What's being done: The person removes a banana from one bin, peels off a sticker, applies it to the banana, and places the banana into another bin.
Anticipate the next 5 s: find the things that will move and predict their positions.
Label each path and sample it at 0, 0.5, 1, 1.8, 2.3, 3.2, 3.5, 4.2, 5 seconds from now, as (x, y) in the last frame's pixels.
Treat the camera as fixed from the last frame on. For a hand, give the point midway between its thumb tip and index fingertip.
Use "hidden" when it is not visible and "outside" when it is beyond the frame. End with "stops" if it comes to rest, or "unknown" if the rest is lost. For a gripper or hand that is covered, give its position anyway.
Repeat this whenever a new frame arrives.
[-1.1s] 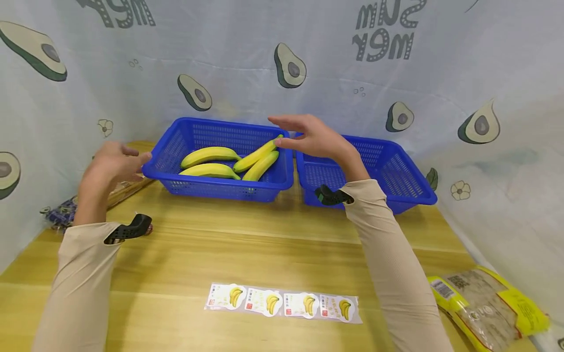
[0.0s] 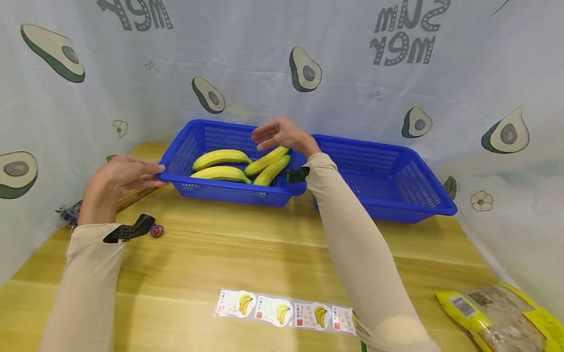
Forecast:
yellow banana: (222, 156) (222, 156) (222, 156) (220, 161) (228, 146) (259, 141) (266, 145) (280, 154) (298, 168)
right hand: (264, 141) (252, 150) (251, 156) (247, 160) (256, 146) (289, 141) (298, 145) (311, 155) (330, 171)

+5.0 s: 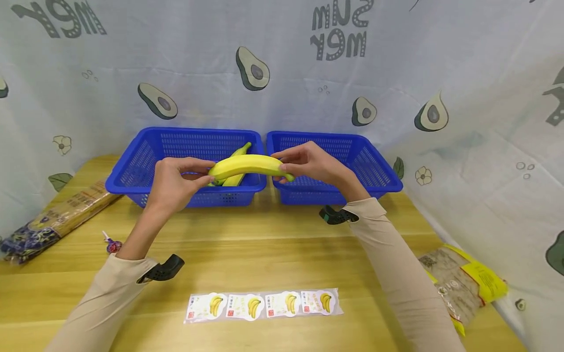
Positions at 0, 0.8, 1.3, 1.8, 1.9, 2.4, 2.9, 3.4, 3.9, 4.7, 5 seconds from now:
yellow banana: (249, 163) (262, 178) (265, 193) (266, 206) (266, 209) (267, 219) (269, 224) (269, 225) (270, 227) stops
left hand: (222, 172) (235, 187) (240, 204) (242, 217) (243, 219) (245, 229) (247, 235) (248, 236) (249, 240) (255, 236) (273, 251)
right hand: (285, 163) (297, 182) (301, 198) (301, 211) (301, 214) (299, 225) (299, 230) stops

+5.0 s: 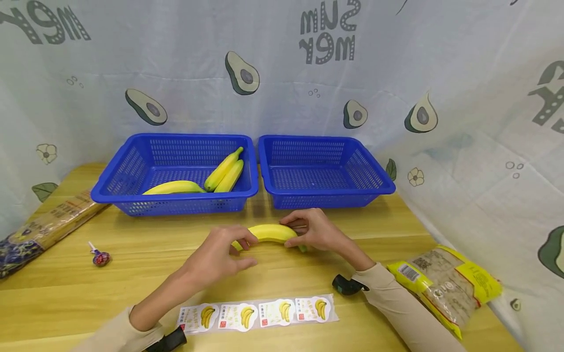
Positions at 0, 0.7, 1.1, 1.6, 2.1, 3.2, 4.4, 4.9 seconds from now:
banana label sticker: (313, 309) (313, 309) (313, 309) (313, 309) (313, 309) (291, 262) stops
strip of stickers on backing paper: (258, 314) (258, 314) (258, 315) (254, 313) (252, 315) (244, 285) (245, 275) (245, 272)
left hand: (266, 257) (297, 312) (296, 313) (286, 317) (282, 316) (283, 271) (282, 266) (279, 265)
right hand: (292, 236) (293, 234) (293, 232) (294, 231) (295, 230) (292, 256) (294, 258) (297, 256)

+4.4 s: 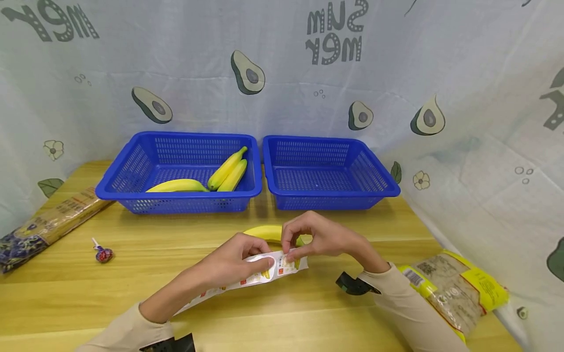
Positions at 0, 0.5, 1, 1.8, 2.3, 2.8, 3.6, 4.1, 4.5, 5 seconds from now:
banana label sticker: (290, 263) (290, 262) (293, 260) (293, 262) (292, 260) (289, 253) (277, 237) (275, 233) (272, 230) (270, 230)
strip of stickers on backing paper: (247, 276) (246, 272) (248, 279) (258, 297) (263, 300) stops
left hand: (284, 268) (280, 266) (279, 272) (294, 288) (297, 296) (290, 287) (273, 236) (270, 234) (266, 230) (264, 230)
right hand: (296, 260) (299, 258) (302, 254) (302, 256) (300, 254) (296, 248) (293, 234) (293, 227) (289, 224) (286, 222)

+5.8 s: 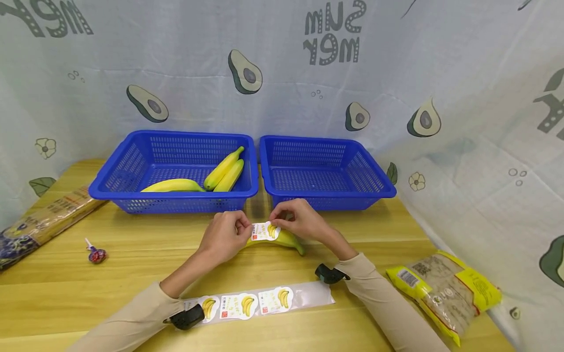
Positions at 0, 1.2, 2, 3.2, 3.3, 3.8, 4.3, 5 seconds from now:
yellow banana: (264, 237) (262, 235) (264, 236) (277, 234) (277, 232) (276, 218) (275, 205) (285, 185)
banana label sticker: (265, 231) (262, 232) (265, 234) (273, 230) (273, 229) (271, 215) (273, 203) (283, 185)
left hand: (259, 232) (264, 234) (257, 242) (267, 241) (266, 238) (265, 225) (270, 215) (288, 199)
right hand: (281, 225) (279, 234) (281, 239) (296, 226) (296, 226) (301, 219) (304, 197) (308, 178)

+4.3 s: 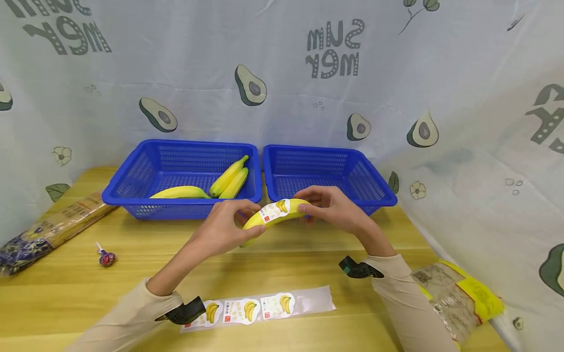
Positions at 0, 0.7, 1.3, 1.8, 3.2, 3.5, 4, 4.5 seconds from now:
yellow banana: (277, 211) (286, 192) (293, 182) (292, 171) (283, 164) (280, 166) (279, 173) (280, 178)
banana label sticker: (275, 210) (285, 192) (294, 177) (292, 165) (281, 159) (278, 162) (279, 171) (280, 178)
left hand: (272, 222) (290, 206) (289, 204) (288, 209) (284, 201) stops
right hand: (306, 205) (310, 186) (312, 170) (307, 160) (295, 155) (292, 159) (292, 166) (292, 174)

